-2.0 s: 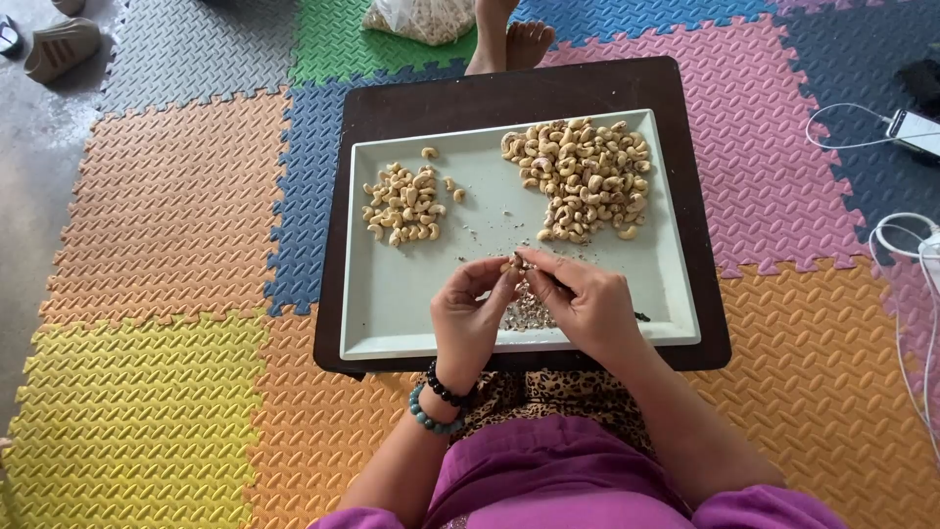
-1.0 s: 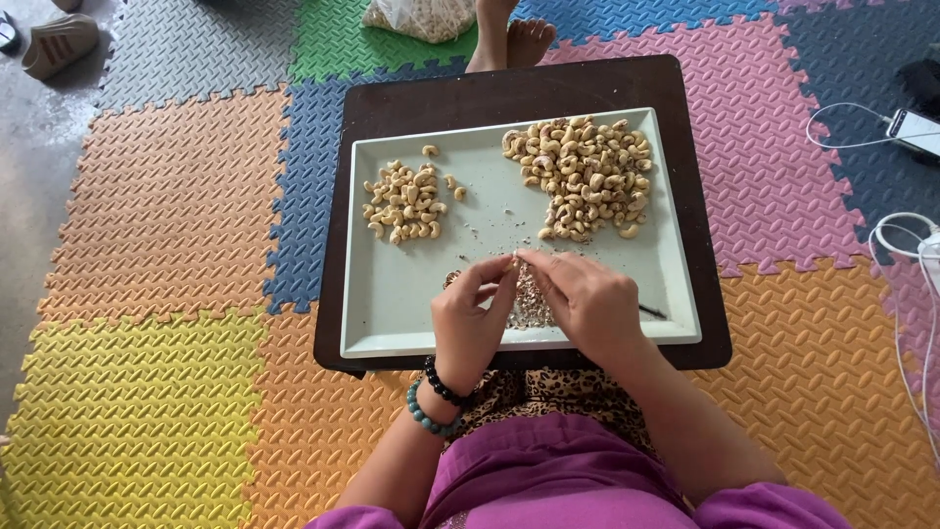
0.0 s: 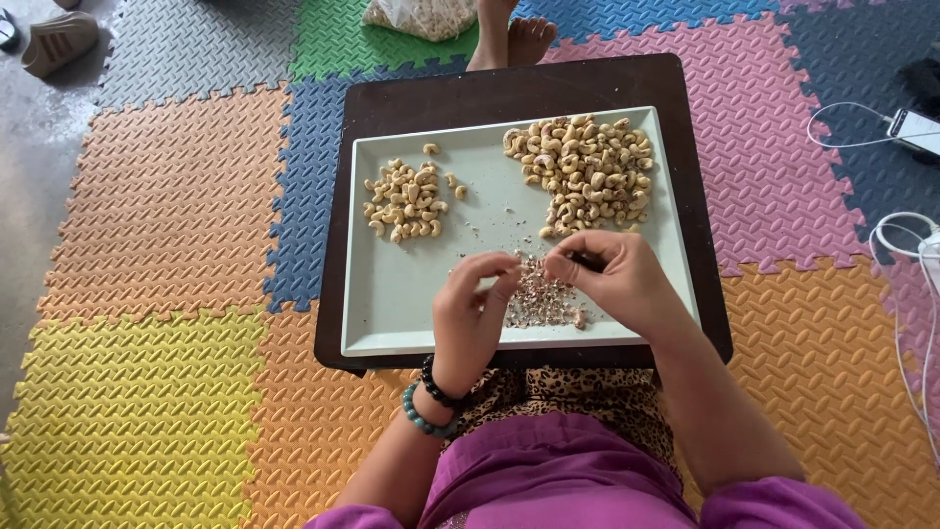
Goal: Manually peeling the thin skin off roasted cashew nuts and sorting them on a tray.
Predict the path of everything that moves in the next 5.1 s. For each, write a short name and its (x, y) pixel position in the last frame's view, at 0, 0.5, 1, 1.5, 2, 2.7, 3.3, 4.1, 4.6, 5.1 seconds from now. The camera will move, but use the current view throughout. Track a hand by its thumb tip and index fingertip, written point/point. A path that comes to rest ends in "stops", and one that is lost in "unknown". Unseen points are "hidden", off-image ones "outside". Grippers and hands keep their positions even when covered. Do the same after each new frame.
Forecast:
small black peeling knife: (595, 263) (579, 271) (632, 244) (602, 267) (568, 291) (572, 290) (574, 291) (571, 291) (582, 289) (574, 289)
cashew nut: (519, 266) (516, 264) (443, 212) stops
cashew nut: hidden hidden hidden (523, 238) (511, 265) stops
left hand: (514, 273)/(515, 259) (499, 263)/(513, 263) (534, 222)/(540, 211) (526, 248)/(524, 224) (515, 278)/(508, 256) (515, 283)/(510, 262) (515, 282)/(509, 263) (516, 282)/(508, 263) (518, 283)/(510, 265) (510, 277)/(509, 258)
right hand: (544, 262)/(543, 266) (526, 280)/(531, 228) (598, 224)/(604, 190) (560, 251)/(559, 239) (516, 274)/(515, 251) (519, 277)/(517, 267) (518, 275)/(513, 264) (519, 274)/(512, 259) (526, 269)/(517, 258) (524, 270)/(519, 256)

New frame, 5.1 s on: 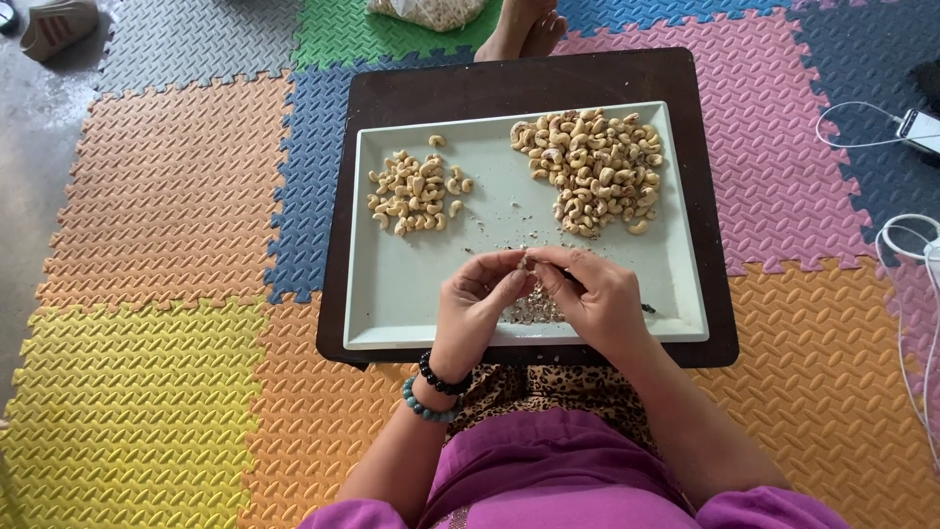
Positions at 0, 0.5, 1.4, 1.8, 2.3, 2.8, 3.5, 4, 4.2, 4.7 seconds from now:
left hand: (521, 274)/(519, 254) (509, 267)/(519, 251) (520, 270)/(521, 258) (519, 268)/(523, 256) (513, 268)/(515, 248) (504, 264)/(512, 246) (507, 266)/(516, 251) (506, 262)/(513, 247) (514, 269)/(513, 257) (515, 272)/(514, 259)

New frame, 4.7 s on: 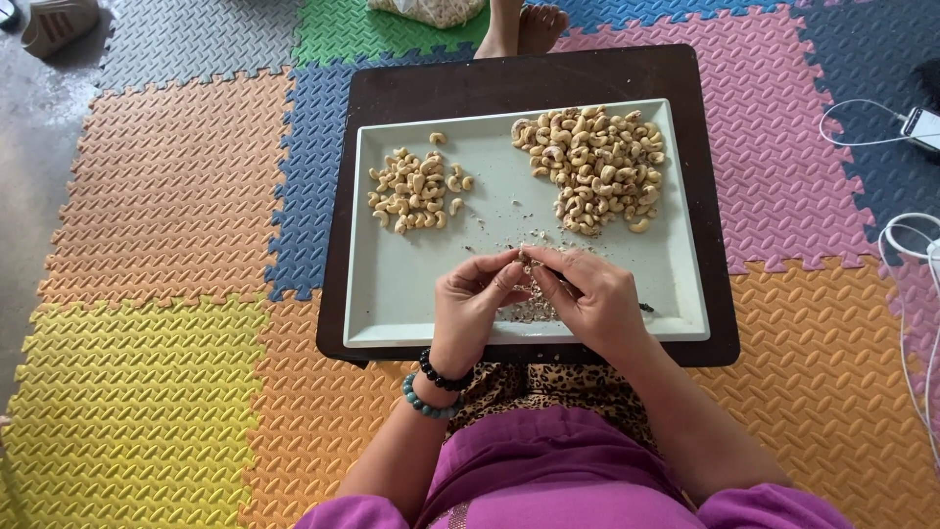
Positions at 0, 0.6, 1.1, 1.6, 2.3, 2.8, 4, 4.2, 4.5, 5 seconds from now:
left hand: (516, 270)/(515, 257) (518, 271)/(519, 259) (516, 272)/(517, 260) (518, 275)/(513, 255) (515, 269)/(515, 260) (479, 173)/(482, 167) (519, 278)/(513, 272) stops
right hand: (534, 269)/(524, 250) (537, 265)/(530, 253) (535, 270)/(527, 256) (532, 272)/(525, 249) (539, 272)/(532, 255) (528, 283)/(520, 275) (536, 276)/(533, 254) (538, 276)/(531, 261) stops

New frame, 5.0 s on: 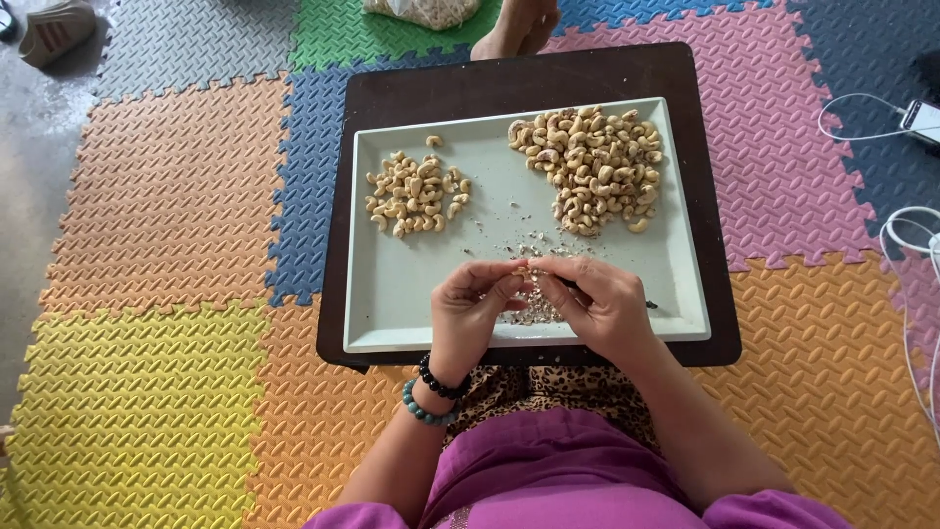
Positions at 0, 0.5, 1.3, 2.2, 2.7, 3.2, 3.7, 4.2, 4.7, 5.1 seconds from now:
cashew nut: hidden hidden hidden hidden hidden hidden hidden hidden (530, 209) (532, 246)
left hand: (517, 278)/(514, 270) (516, 277)/(511, 268) (513, 275)/(510, 266) (521, 283)/(518, 269) (514, 275)/(513, 263) (526, 282)/(516, 270) (527, 281)/(519, 272) (529, 192)/(539, 189) (533, 210)/(534, 203) (521, 253)/(525, 239)
right hand: (540, 281)/(537, 262) (538, 281)/(531, 266) (539, 279)/(532, 259) (544, 270)/(537, 259) (541, 275)/(533, 255) (536, 277)/(522, 259) (538, 269)/(529, 255) (537, 269)/(530, 258) (538, 269)/(531, 258) (541, 263)/(538, 237)

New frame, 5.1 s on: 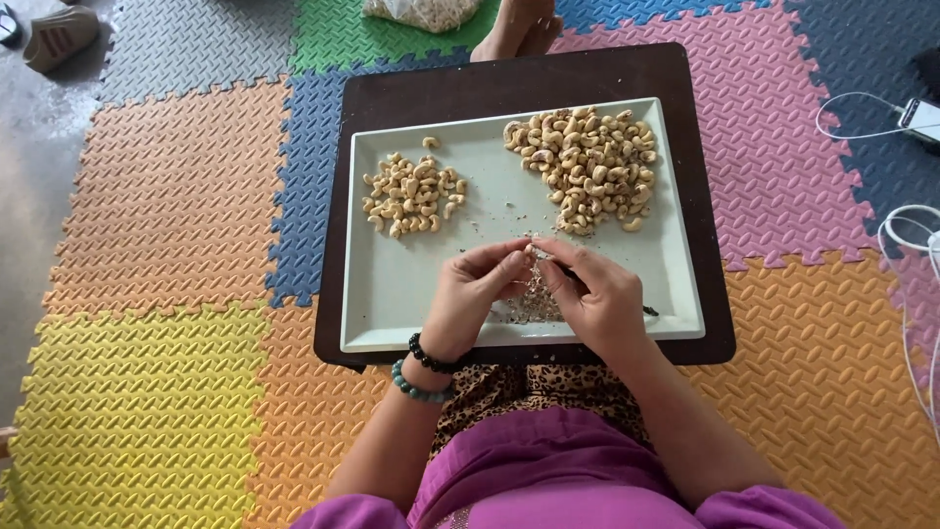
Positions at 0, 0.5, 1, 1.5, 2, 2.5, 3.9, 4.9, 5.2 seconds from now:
cashew nut: (530, 250) (525, 262) stops
left hand: (519, 257)/(523, 243) (519, 273)/(520, 254) stops
right hand: (539, 267)/(535, 241) (526, 273)/(525, 248) (534, 272)/(525, 254) (528, 275)/(523, 250) (537, 274)/(527, 257) (529, 277)/(524, 255) (530, 272)/(523, 255) (535, 278)/(520, 258) (535, 274)/(529, 252)

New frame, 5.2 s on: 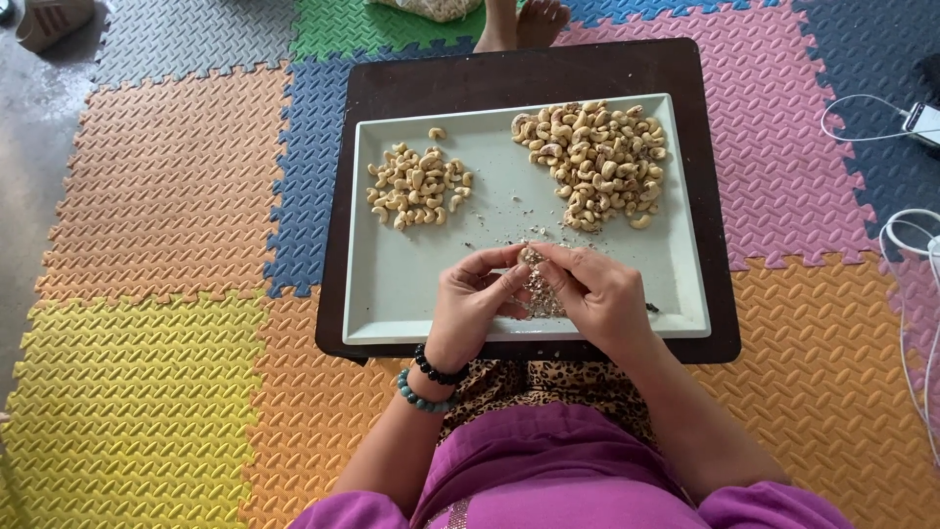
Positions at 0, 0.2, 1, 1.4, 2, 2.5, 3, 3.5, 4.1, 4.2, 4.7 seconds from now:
small black peeling knife: (592, 285) (589, 285) (591, 286) (590, 286) (594, 286) (595, 285) (591, 282) (619, 270) (592, 283) stops
cashew nut: hidden hidden hidden hidden hidden hidden hidden (544, 214) (527, 254) (517, 250) (525, 257)
left hand: (523, 269)/(519, 253) (525, 271)/(520, 253) (515, 260)/(521, 242) (517, 265)/(521, 251) (521, 264)/(523, 253) (506, 256)/(515, 236) (535, 178)/(543, 173) (538, 215)/(547, 196) (518, 260)/(522, 241) (514, 258)/(515, 242) (522, 273)/(522, 249)
right hand: (539, 268)/(534, 246) (535, 271)/(530, 248) (533, 268)/(526, 246) (536, 270)/(526, 248) (536, 266)/(527, 248) (544, 266)/(541, 250) (539, 274)/(532, 255) (574, 242)/(568, 220) (542, 264)/(540, 251) (538, 268)/(535, 250) (534, 266)/(527, 247)

